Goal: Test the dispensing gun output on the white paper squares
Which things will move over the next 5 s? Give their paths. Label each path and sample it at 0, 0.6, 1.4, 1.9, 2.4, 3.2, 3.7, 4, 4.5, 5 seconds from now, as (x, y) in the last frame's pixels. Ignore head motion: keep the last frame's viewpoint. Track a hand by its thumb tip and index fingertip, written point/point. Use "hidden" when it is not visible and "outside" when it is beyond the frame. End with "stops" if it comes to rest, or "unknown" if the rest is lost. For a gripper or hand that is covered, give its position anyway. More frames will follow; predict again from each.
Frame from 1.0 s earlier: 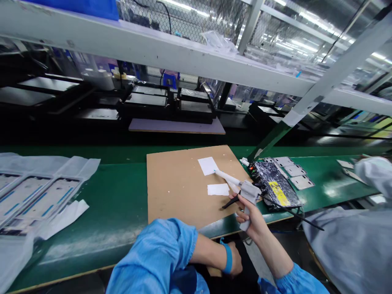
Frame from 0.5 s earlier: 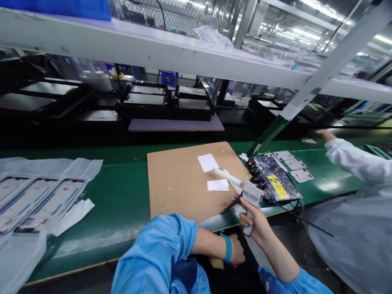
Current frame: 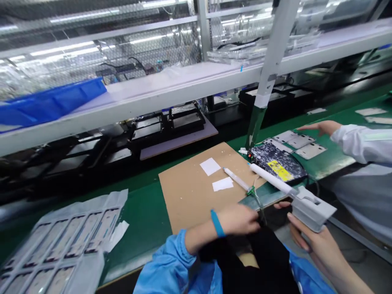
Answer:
grey dispensing gun with white barrel: (311, 209) (304, 228) (290, 227) (288, 227) (286, 231) (279, 234) (317, 232) (342, 245) (300, 225) (296, 213)
white rectangular paper strip: (223, 185) (199, 189) (198, 190) (198, 191) (210, 195) stops
left hand: (256, 227)/(249, 222) (203, 201)/(198, 193) (203, 201)/(199, 193) (202, 202)/(201, 196) (206, 204)/(209, 199) (187, 200)/(187, 203) (231, 177)/(233, 176) (237, 171)/(238, 165) (210, 203)/(212, 196) (208, 206)/(212, 199)
right hand: (285, 213)/(281, 212) (282, 234)/(272, 225) (270, 235)/(264, 227) (268, 234)/(262, 228) (265, 238)/(260, 231) (261, 243)/(256, 235) (294, 236)/(283, 222) (314, 245)/(298, 231) (280, 230)/(272, 221) (274, 216)/(272, 210)

